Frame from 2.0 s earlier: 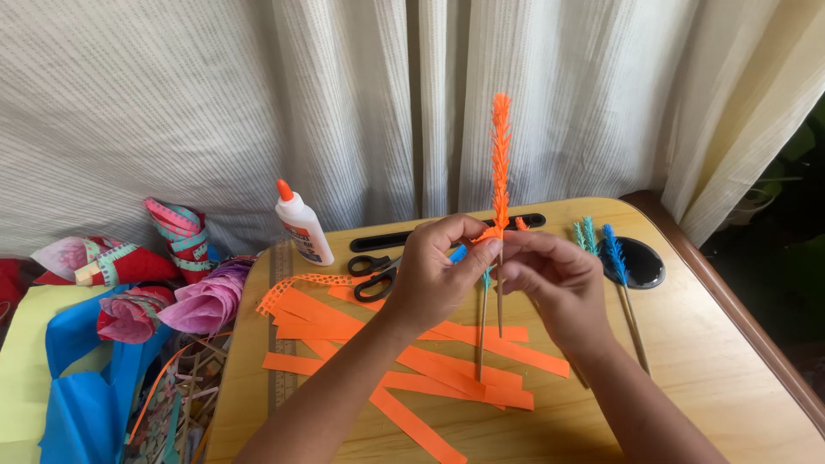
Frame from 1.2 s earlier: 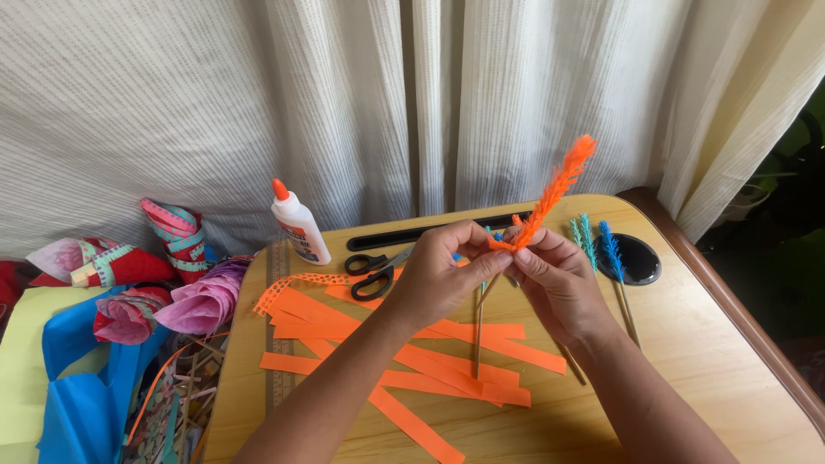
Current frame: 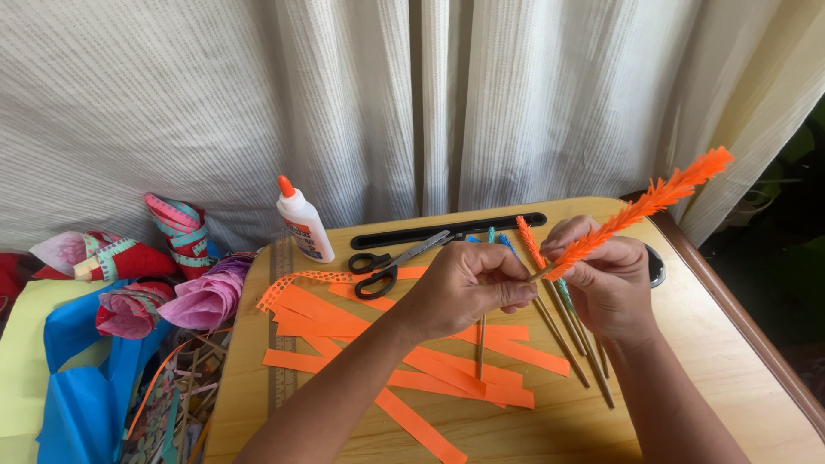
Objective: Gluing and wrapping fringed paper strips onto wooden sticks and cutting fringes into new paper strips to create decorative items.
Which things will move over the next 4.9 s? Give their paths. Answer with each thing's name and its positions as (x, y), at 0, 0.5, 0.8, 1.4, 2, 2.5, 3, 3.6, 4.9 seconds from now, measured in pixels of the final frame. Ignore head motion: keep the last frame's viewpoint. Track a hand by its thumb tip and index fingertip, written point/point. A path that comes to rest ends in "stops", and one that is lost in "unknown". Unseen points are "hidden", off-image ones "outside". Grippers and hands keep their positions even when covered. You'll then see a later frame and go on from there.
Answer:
wooden stick wrapped in orange fringed paper: (586, 245) (597, 246) (602, 249) (589, 233) (551, 231) (502, 254) (494, 264) (470, 281) (459, 300)
white glue bottle with orange cap: (303, 223) (303, 223) (303, 223) (303, 223) (303, 223) (303, 223) (308, 230) (361, 250) (386, 284)
left hand: (534, 291)/(534, 288) (538, 290)/(533, 285) (537, 290)/(527, 282) (518, 267)/(506, 262) (490, 240)/(480, 225) (238, 179)/(273, 200) (272, 186)/(310, 224) (389, 285)/(350, 229) (411, 308)/(404, 290)
right hand: (560, 270)/(579, 257) (560, 276)/(591, 253) (563, 275)/(575, 259) (594, 259)/(584, 245) (529, 246)/(533, 247) (487, 273)/(493, 275) (479, 287)/(487, 287) (461, 295)/(464, 300) (453, 315)/(457, 321)

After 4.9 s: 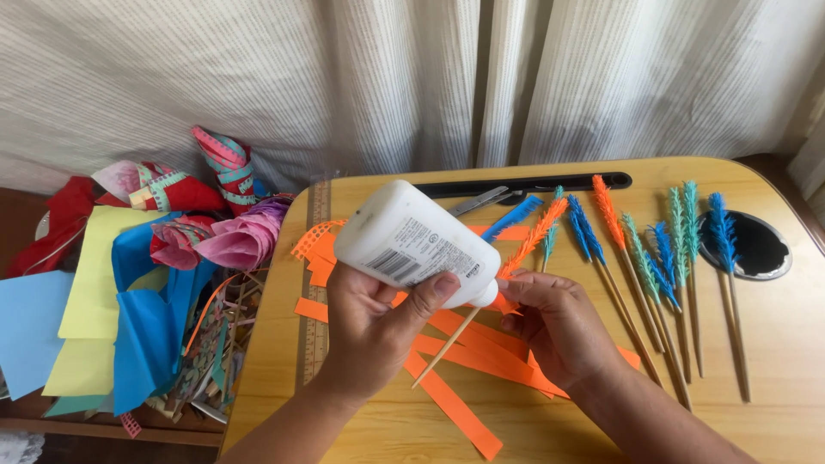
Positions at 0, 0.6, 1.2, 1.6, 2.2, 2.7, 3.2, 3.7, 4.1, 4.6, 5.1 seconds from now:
wooden stick wrapped in orange fringed paper: (508, 269) (513, 267) (515, 266) (518, 260) (508, 270) (507, 263) (511, 260) (510, 258) (537, 237) (517, 238) (548, 257)
white glue bottle with orange cap: (423, 249) (427, 252) (428, 255) (435, 266) (384, 259) (307, 190) (335, 185) (333, 186) (330, 178) stops
left hand: (451, 281)/(444, 257) (458, 290)/(450, 264) (462, 291)/(453, 270) (472, 304)/(445, 264) (433, 294)/(402, 252) (329, 188)/(334, 176) (339, 189)/(342, 191) (347, 205)/(368, 193) (480, 289)/(483, 290) (461, 284)/(475, 301) (473, 307)/(490, 329)
right hand: (499, 286)/(503, 294) (505, 289)/(503, 298) (507, 290)/(505, 299) (506, 290)/(504, 295) (505, 280)/(509, 281) (504, 275)/(504, 276) (498, 272)/(503, 276) (498, 269)/(502, 272) (524, 245)/(529, 252) (533, 258)/(515, 256) (541, 287)/(530, 297)

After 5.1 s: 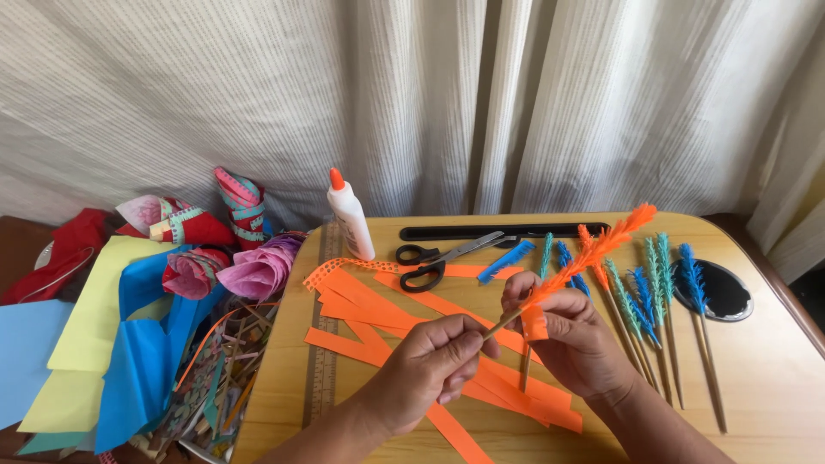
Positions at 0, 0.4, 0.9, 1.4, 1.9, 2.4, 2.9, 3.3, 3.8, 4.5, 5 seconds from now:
wooden stick wrapped in orange fringed paper: (544, 291) (558, 303) (549, 300) (548, 301) (552, 301) (556, 307) (554, 306) (550, 301) (548, 296) (544, 296) (543, 292)
left hand: (478, 336)/(493, 357) (486, 346)/(499, 369) (488, 347)/(498, 372) (489, 348)/(501, 373) (491, 347)/(502, 366) (494, 352)/(504, 369) (494, 353)/(504, 365) (495, 354)/(497, 359) (489, 341)/(506, 364) (489, 341)/(499, 369) (490, 346)/(496, 360)
right hand: (539, 318)/(529, 327) (534, 331)/(527, 318) (532, 322)/(519, 314) (535, 324)/(523, 313) (526, 328)/(529, 320) (534, 334)/(540, 330) (528, 334)/(529, 321) (526, 332)/(535, 323) (527, 325)/(535, 316) (523, 329)/(527, 318) (517, 327)/(526, 320)

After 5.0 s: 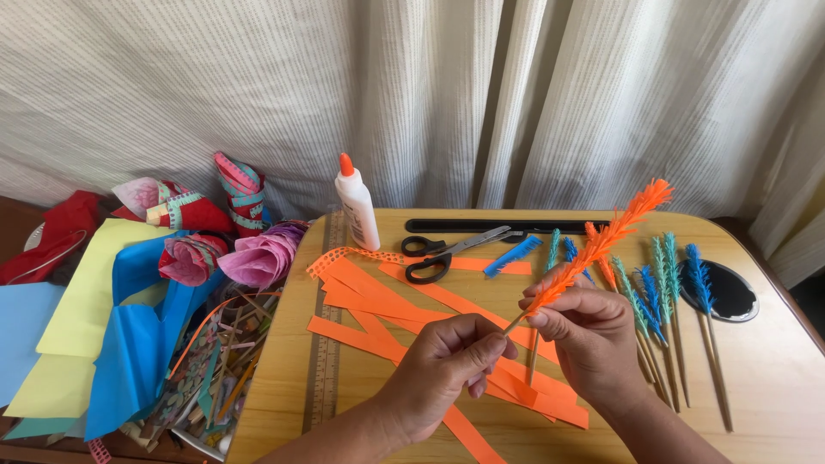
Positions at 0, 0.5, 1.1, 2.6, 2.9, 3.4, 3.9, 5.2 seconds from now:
wooden stick wrapped in orange fringed paper: (557, 286) (550, 281) (543, 276) (538, 272) (538, 274) (536, 275) (537, 280) (542, 283)
left hand: (501, 339)/(507, 354) (501, 340)/(505, 352) (498, 332)/(511, 358) (502, 337)/(517, 364) (505, 339)/(517, 368) (498, 330)/(509, 362) (502, 338)/(527, 374) (498, 334)/(499, 349)
right hand: (529, 321)/(539, 314) (529, 314)/(532, 306) (526, 307)/(525, 306) (524, 315)/(526, 303) (524, 318)/(527, 311) (521, 320)/(530, 302) (523, 323)/(522, 315) (516, 321)/(519, 309)

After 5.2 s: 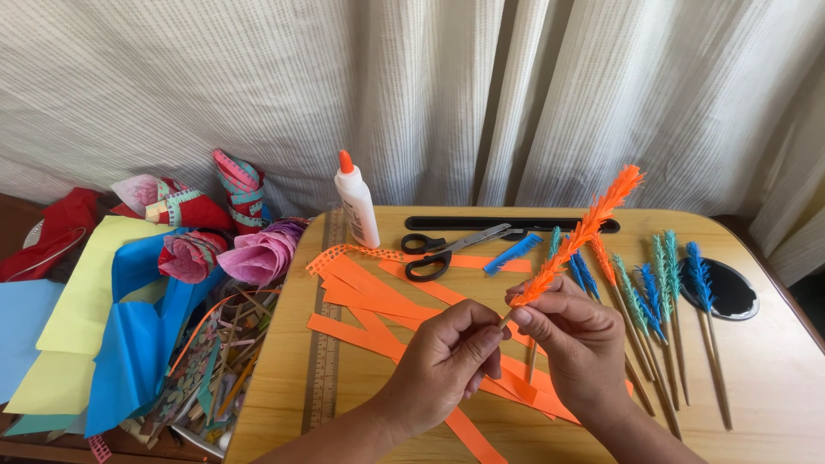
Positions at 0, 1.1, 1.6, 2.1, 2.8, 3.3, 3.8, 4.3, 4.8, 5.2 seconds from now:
wooden stick wrapped in orange fringed paper: (541, 280) (544, 284) (533, 282) (529, 281) (532, 273) (535, 276) (535, 272) (514, 256) (505, 261) (505, 261)
left hand: (498, 331)/(498, 346) (505, 340)/(498, 348) (504, 341)/(493, 348) (505, 341)/(490, 351) (507, 340)/(512, 348) (508, 341)/(507, 347) (508, 343)/(519, 345) (496, 327)/(498, 332) (497, 333)/(488, 339) (498, 333)/(482, 337)
right hand: (515, 317)/(518, 306) (516, 327)/(518, 315) (511, 323)/(511, 316) (510, 324)/(512, 314) (522, 313)/(521, 305) (523, 312)/(519, 303) (524, 309)/(518, 305) (532, 307)/(512, 282) (522, 318)/(506, 289) (533, 297)/(539, 298)

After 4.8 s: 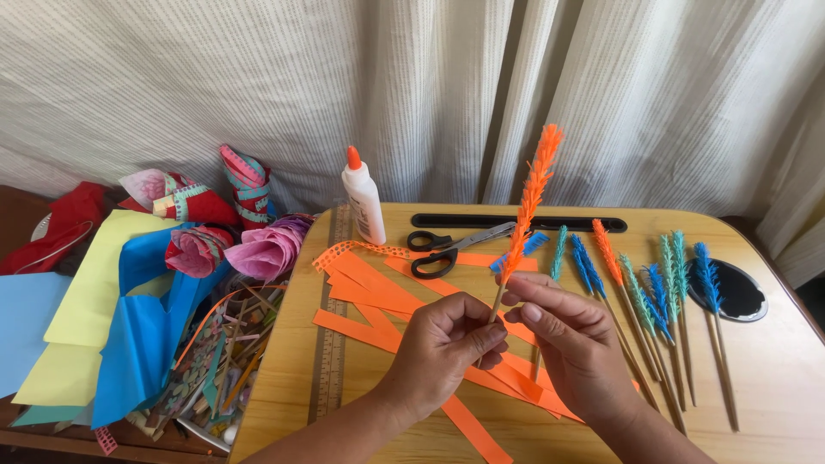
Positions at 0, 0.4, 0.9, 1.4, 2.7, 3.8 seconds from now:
wooden stick wrapped in orange fringed paper: (512, 258) (512, 258) (517, 261) (537, 267) (520, 246) (480, 246)
left hand: (503, 330)/(493, 336) (504, 330)/(487, 334) (509, 335)/(484, 338) (518, 350)/(481, 345) (511, 340)/(483, 336) (495, 311)/(481, 299)
right hand: (528, 316)/(512, 286) (539, 294)/(546, 296) (548, 283)/(540, 310) (524, 303)/(520, 298) (518, 295)/(511, 302) (507, 340)/(540, 345)

